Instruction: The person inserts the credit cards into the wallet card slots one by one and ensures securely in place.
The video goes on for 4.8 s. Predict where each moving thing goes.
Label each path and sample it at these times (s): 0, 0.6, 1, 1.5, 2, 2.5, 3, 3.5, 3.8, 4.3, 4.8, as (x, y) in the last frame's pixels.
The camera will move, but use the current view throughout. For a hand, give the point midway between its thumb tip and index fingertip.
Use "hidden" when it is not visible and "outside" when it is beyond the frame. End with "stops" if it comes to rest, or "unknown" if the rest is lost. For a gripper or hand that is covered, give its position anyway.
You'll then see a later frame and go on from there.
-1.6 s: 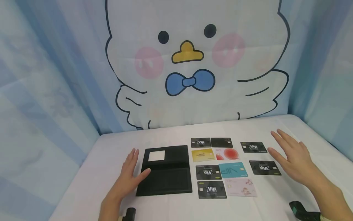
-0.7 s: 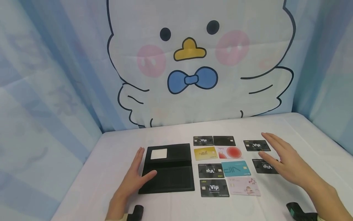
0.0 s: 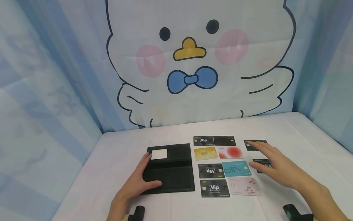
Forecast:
pale pink floral card: (244, 186) (244, 186) (244, 186) (244, 186) (244, 186) (244, 186) (244, 186) (245, 184) (245, 181) (244, 181) (242, 178)
right hand: (248, 153) (245, 175) (250, 184) (251, 185) (251, 184) (252, 185) (251, 184) (252, 182) (252, 180) (252, 180) (251, 177)

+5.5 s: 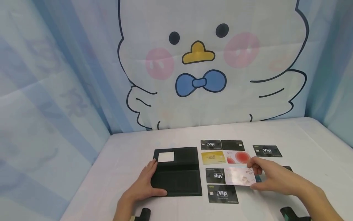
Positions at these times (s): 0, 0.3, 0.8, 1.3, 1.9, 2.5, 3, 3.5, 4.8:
pale pink floral card: (240, 176) (232, 174) (214, 172) (202, 171) (201, 172) (204, 174) (205, 173) (203, 180) (198, 181)
right hand: (247, 177) (238, 175) (222, 173) (210, 172) (209, 173) (212, 174) (212, 174) (209, 179) (200, 182)

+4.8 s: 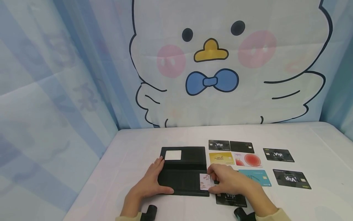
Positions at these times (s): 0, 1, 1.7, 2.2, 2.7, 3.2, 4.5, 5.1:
right hand: (208, 183) (205, 181) (204, 182) (207, 182) (216, 180) (228, 186) (237, 196) (236, 195)

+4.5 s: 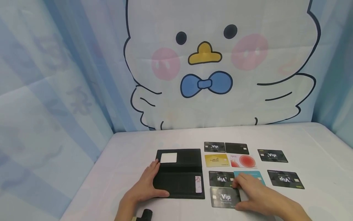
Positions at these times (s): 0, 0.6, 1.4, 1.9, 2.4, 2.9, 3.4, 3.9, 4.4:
black VIP card: (226, 198) (225, 198) (225, 199) (224, 198) (222, 192) (216, 185) (208, 181) (206, 176) (204, 184)
right hand: (233, 197) (232, 196) (232, 199) (231, 196) (229, 192) (224, 186) (215, 182) (213, 177) (211, 185)

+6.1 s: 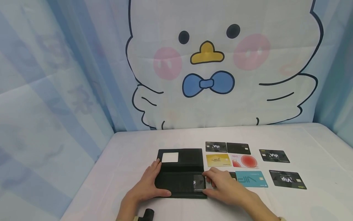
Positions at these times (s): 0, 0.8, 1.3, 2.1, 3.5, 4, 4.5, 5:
black VIP card: (229, 176) (229, 176) (229, 176) (229, 176) (228, 180) (226, 180) (224, 177) (211, 176)
right hand: (202, 184) (199, 184) (207, 178) (228, 181) (228, 179) (227, 181) (224, 178) (213, 178)

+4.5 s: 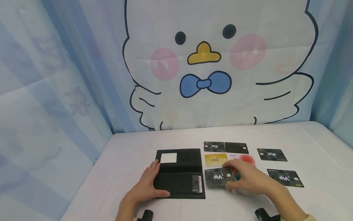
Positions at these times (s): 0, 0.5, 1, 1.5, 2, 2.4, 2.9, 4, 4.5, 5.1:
black VIP card: (220, 177) (207, 177) (201, 179) (200, 183) (200, 184) (199, 184) (195, 184) (193, 184) stops
right hand: (223, 177) (211, 178) (206, 179) (205, 184) (206, 183) (208, 184) (201, 184) (197, 185) stops

